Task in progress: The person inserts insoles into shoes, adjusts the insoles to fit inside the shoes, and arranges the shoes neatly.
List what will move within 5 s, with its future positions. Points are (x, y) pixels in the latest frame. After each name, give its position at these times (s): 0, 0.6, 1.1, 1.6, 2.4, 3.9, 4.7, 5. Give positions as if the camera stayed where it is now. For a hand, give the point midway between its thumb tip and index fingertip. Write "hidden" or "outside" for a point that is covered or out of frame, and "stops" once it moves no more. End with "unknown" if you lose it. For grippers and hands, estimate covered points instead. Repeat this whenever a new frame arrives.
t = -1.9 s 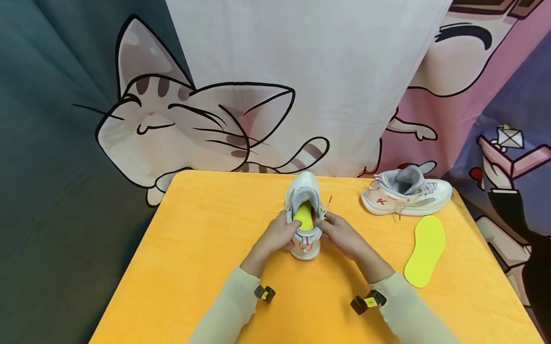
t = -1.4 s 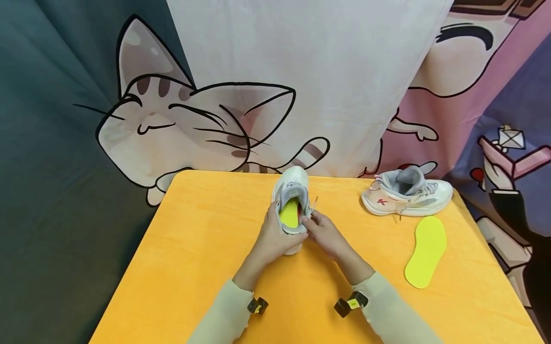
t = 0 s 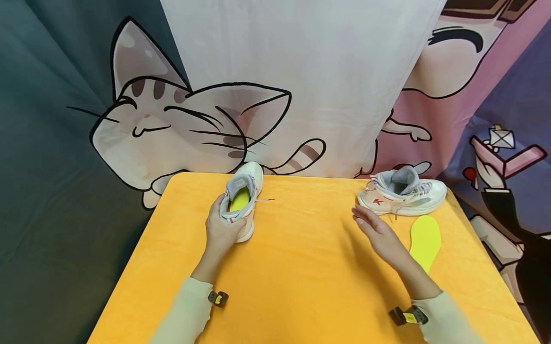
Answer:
white sneaker: (401, 193) (401, 193) (402, 190) (404, 191) (399, 189) (326, 219) stops
left hand: (234, 207) (231, 208) (240, 209) (274, 223) (292, 226) (311, 220) (306, 207) (321, 203)
right hand: (356, 213) (382, 209) (384, 187) (380, 192) (375, 202) (328, 250) (343, 227) (343, 220)

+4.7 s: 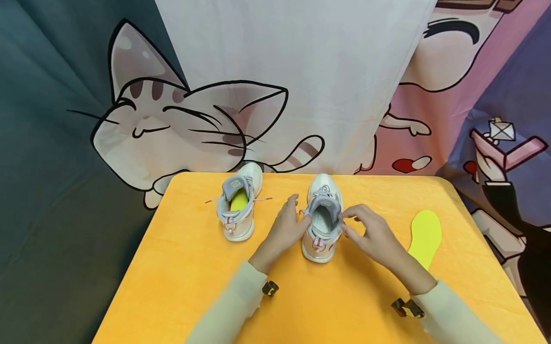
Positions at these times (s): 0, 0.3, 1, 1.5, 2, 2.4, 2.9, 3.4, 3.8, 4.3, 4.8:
left hand: (305, 204) (319, 200) (322, 196) (323, 196) (320, 189) (320, 199) (311, 208) (310, 207) (314, 211) (312, 204) (301, 207)
right hand: (341, 223) (342, 216) (336, 218) (335, 218) (336, 220) (334, 214) (334, 211) (334, 211) (332, 216) (333, 211) (370, 204)

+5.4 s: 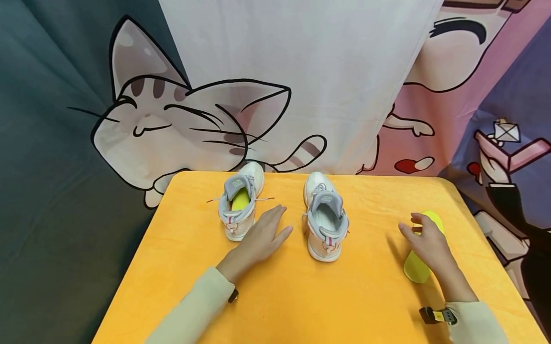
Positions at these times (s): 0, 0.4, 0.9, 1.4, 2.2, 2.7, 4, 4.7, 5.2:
yellow insole: (424, 247) (424, 247) (424, 246) (424, 246) (417, 244) (414, 244) (351, 224) (335, 229) (327, 206)
left hand: (288, 218) (284, 230) (286, 243) (284, 243) (286, 234) (285, 233) (307, 190) (307, 196) (305, 197)
right hand: (408, 219) (431, 233) (428, 247) (426, 252) (418, 251) (422, 245) (358, 218) (341, 224) (330, 210)

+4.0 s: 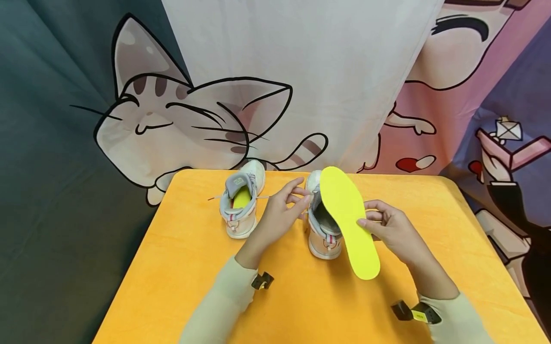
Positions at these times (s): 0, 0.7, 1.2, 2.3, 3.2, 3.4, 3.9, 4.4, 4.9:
white sneaker: (322, 220) (322, 220) (322, 220) (322, 220) (330, 218) (332, 218) (335, 218) (333, 217) (328, 217)
yellow insole: (351, 221) (335, 226) (328, 204) (357, 208) (368, 217) (369, 213) (357, 203) (385, 198) (376, 205)
left hand: (308, 188) (308, 194) (306, 195) (319, 184) (326, 198) (324, 197) (322, 200) stops
right hand: (359, 216) (342, 222) (331, 207) (356, 211) (364, 221) (368, 217) (365, 205) (342, 208) (332, 205)

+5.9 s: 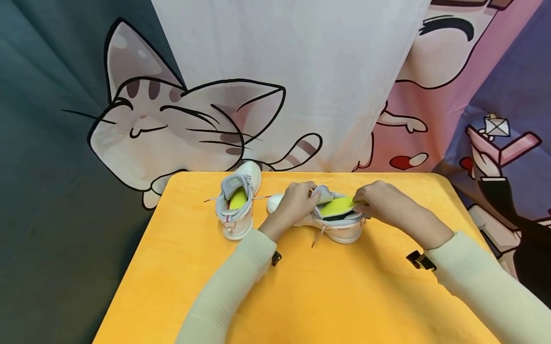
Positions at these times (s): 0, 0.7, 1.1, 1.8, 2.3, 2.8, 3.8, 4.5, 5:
yellow insole: (338, 206) (327, 208) (326, 209) (326, 209) (333, 208) (327, 209) (318, 201) stops
left hand: (319, 193) (318, 193) (309, 193) (309, 195) (309, 194) (309, 194) (313, 196) (319, 226) (317, 219)
right hand: (356, 211) (335, 213) (331, 215) (328, 211) (344, 209) (331, 212) (334, 200) (334, 194) (337, 202)

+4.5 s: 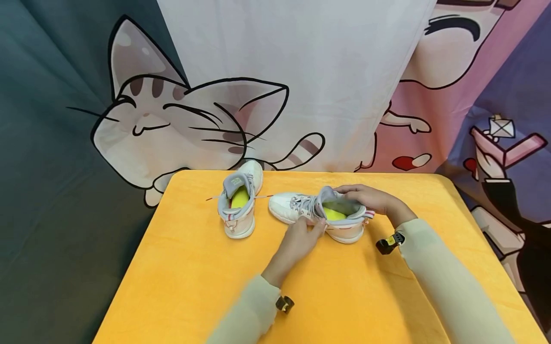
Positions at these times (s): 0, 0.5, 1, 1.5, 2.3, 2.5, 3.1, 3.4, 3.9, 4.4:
white sneaker: (240, 199) (240, 199) (240, 199) (240, 199) (240, 199) (240, 199) (240, 199) (240, 199) (240, 199) (259, 200)
left hand: (321, 226) (319, 218) (310, 201) (308, 190) (288, 188) (274, 188) (226, 203) (230, 206) (234, 206) (255, 207)

